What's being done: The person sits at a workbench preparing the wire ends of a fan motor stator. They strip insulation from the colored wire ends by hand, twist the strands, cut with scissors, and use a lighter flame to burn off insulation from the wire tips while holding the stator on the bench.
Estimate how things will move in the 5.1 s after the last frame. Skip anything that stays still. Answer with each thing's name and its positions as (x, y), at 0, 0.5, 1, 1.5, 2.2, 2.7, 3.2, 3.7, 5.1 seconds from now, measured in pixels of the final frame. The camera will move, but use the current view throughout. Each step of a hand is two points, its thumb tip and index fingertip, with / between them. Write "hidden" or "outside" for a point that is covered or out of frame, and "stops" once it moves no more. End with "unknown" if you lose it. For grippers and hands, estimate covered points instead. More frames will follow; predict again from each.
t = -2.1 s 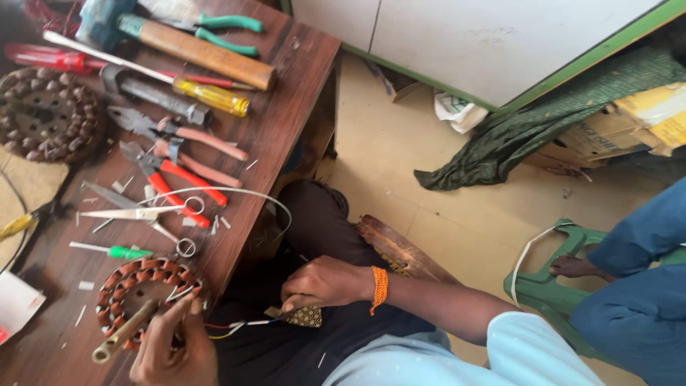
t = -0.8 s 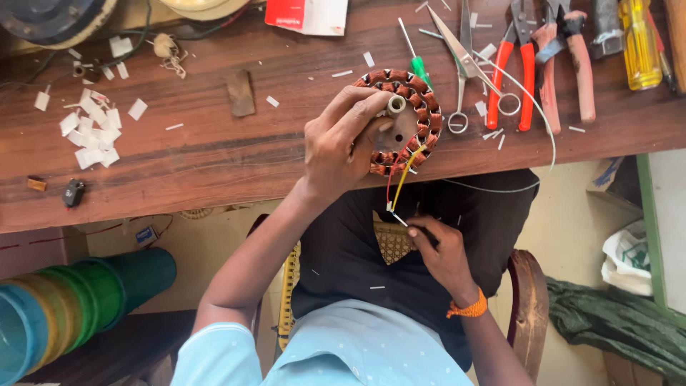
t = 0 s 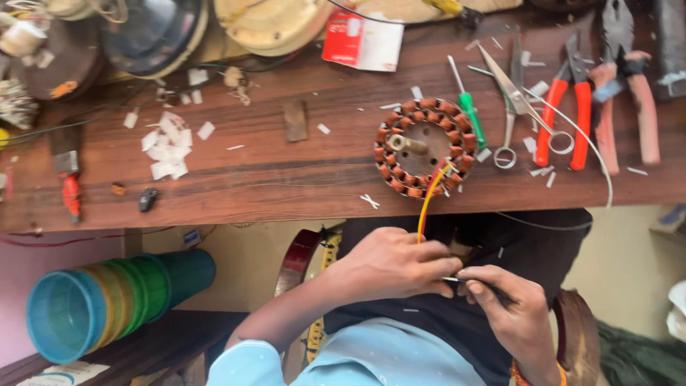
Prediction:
colored stator lead wires: (423, 220) (377, 206) (379, 209) (380, 204) (393, 181) (436, 183) (438, 188) (428, 198) (430, 199)
left hand: (442, 291)/(453, 264) (401, 249)/(403, 235) (431, 278)/(442, 242) (451, 261)/(467, 245) (381, 181)/(377, 171) (424, 204)/(426, 199) (424, 207)/(427, 203) (410, 194)/(414, 193) (420, 197)/(421, 191)
right hand: (469, 282)/(463, 273) (483, 276)/(483, 268) (470, 255)/(476, 249) (481, 247)/(484, 241) (480, 210)/(487, 209) (448, 188)/(463, 178) (489, 197)/(486, 199) (450, 189)/(460, 176) (469, 216)/(470, 207)

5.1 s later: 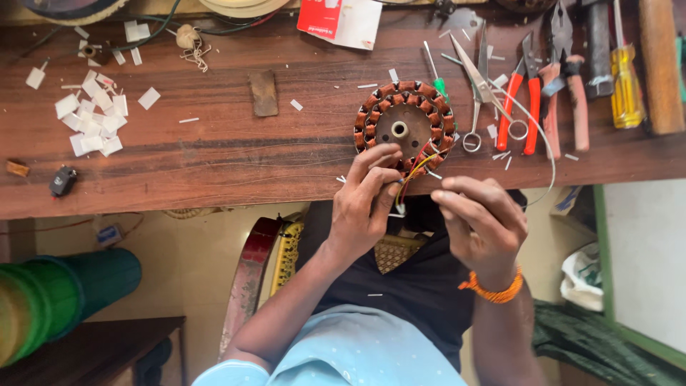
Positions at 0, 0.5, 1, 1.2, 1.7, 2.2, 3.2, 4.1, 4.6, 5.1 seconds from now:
colored stator lead wires: (406, 184) (434, 184) (433, 181) (435, 181) (434, 175) (442, 183) (443, 185) (443, 189) (434, 196) (425, 193)
left hand: (396, 182)/(398, 177) (430, 185)/(444, 170) (417, 188)/(442, 171) (422, 186)/(443, 176) (430, 178)/(438, 168) (439, 185)/(448, 176) (442, 186)/(453, 174) (448, 190)/(450, 175) (432, 200)/(441, 188) (421, 196)/(434, 184)
right hand: (441, 200)/(445, 192) (460, 188)/(463, 175) (467, 190)/(475, 185) (467, 175)/(473, 172) (440, 197)/(449, 190) (449, 198)/(455, 193) (454, 181)/(459, 174) (456, 199)/(462, 193) (450, 192)/(458, 189) (439, 189)/(446, 183)

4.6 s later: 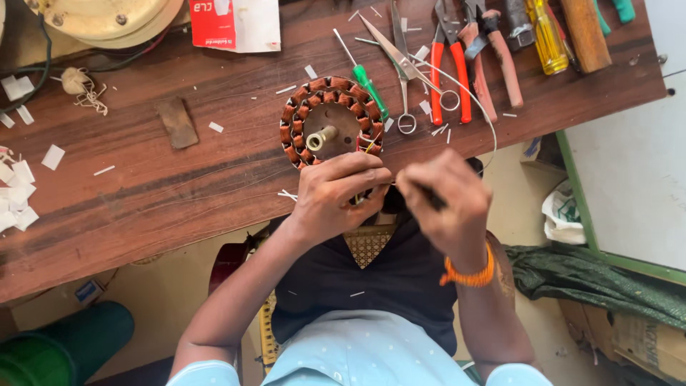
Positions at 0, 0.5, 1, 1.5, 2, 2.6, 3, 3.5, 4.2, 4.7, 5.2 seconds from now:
colored stator lead wires: (384, 186) (375, 183) (376, 182) (382, 169) (382, 159) (382, 167) stops
left hand: (384, 189)/(388, 176) (372, 187)/(380, 173) (381, 184)/(384, 169) (381, 179)/(384, 166) (385, 169)/(383, 159) (381, 173)/(383, 161) (388, 173)/(381, 167) (391, 177)/(386, 172) stops
right hand: (399, 177)/(405, 173) (388, 175)/(392, 169) (391, 180)/(397, 175) (398, 161)/(401, 157) (427, 179)/(415, 173) (408, 178)/(400, 160) (411, 182)/(406, 160) (416, 174)/(404, 164) (416, 173)/(406, 163) stops

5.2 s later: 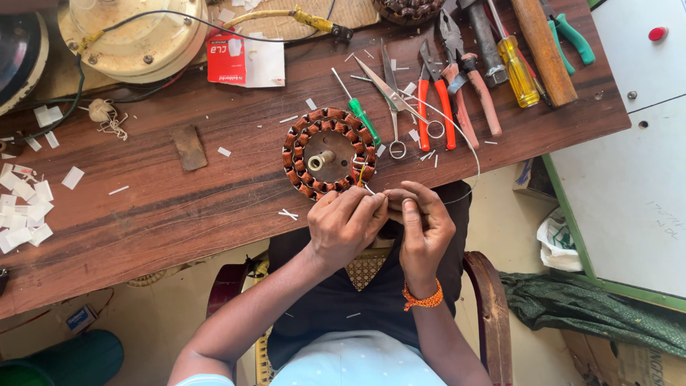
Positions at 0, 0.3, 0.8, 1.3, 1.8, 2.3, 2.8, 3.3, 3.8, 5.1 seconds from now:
left hand: (386, 199)/(379, 199) (384, 200)/(378, 200) (384, 200)/(380, 197) (381, 202)/(380, 193) (389, 203)/(384, 195) (384, 203)/(383, 191) (379, 210)/(387, 193) (384, 197)/(384, 187) (383, 198)/(380, 187) (373, 207)/(382, 191)
right hand: (410, 201)/(403, 186) (405, 200)/(396, 191) (406, 200)/(395, 193) (405, 182)/(393, 173) (405, 186)/(411, 187) (395, 200)/(401, 188) (403, 191)/(393, 200) (396, 193)/(399, 186) (395, 198)/(399, 183) (400, 208)/(401, 194)

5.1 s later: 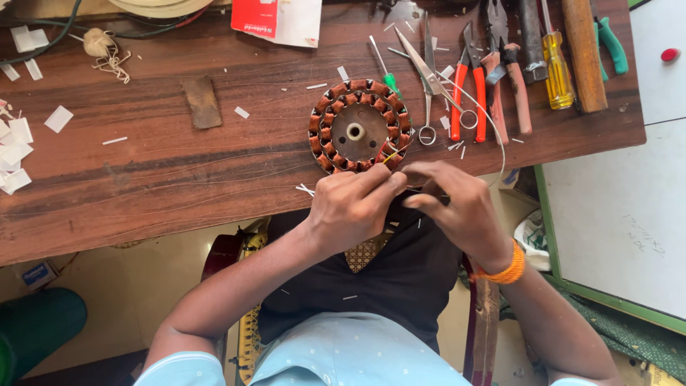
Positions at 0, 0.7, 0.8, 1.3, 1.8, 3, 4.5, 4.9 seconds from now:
colored stator lead wires: (401, 177) (403, 179) (404, 180) (396, 175) (397, 173) (395, 173) (385, 176) (382, 175)
steel scissors: (432, 84) (432, 84) (432, 84) (432, 84) (432, 84) (428, 81) (446, 221) (394, 218)
left hand: (388, 192)/(402, 176) (394, 192)/(400, 179) (394, 192)/(400, 181) (381, 196)/(398, 176) (391, 184)/(390, 174) (400, 196)/(401, 185) (392, 197)/(402, 189) (386, 196)/(394, 188)
right hand: (416, 196)/(416, 182) (416, 191)/(423, 177) (415, 193)/(421, 175) (429, 181)/(417, 173) (421, 183)/(413, 172) (440, 125)/(460, 96) (402, 250)/(405, 227) (370, 264)/(389, 220)

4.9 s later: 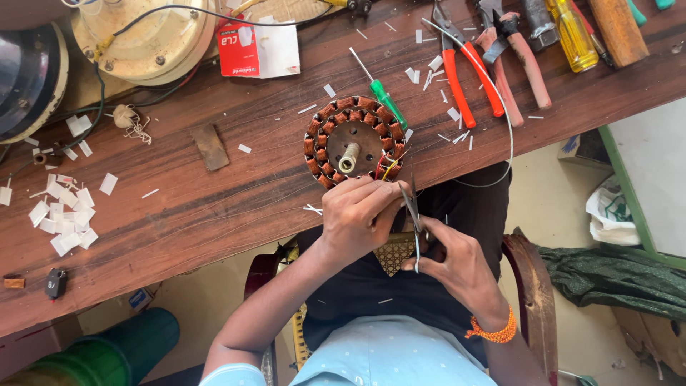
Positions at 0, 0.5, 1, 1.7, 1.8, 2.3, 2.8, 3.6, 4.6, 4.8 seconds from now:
colored stator lead wires: (392, 177) (391, 175) (386, 173) (378, 172) (376, 171) (376, 172) (390, 205) (389, 184) (392, 210) (392, 210)
steel scissors: (415, 217) (451, 226) (435, 197) (434, 206) (433, 209) (418, 212) (402, 208) (427, 215) (493, 174) (486, 176)
left hand: (401, 197)/(405, 188) (406, 194)/(405, 184) (391, 182)/(387, 175) (386, 187)/(392, 170) (381, 188)/(380, 159) (376, 180)/(376, 169) (397, 184)/(396, 173) (397, 186)/(394, 177) (405, 146)/(394, 143) (387, 157)/(393, 137)
right hand: (401, 265)/(416, 218) (430, 268)/(433, 243) (408, 259)/(418, 211) (408, 266)/(419, 220) (409, 267)/(419, 221) (399, 270)/(408, 227) (388, 259)/(402, 216) (400, 253)/(412, 234) (441, 240)/(456, 193) (438, 245)/(451, 199)

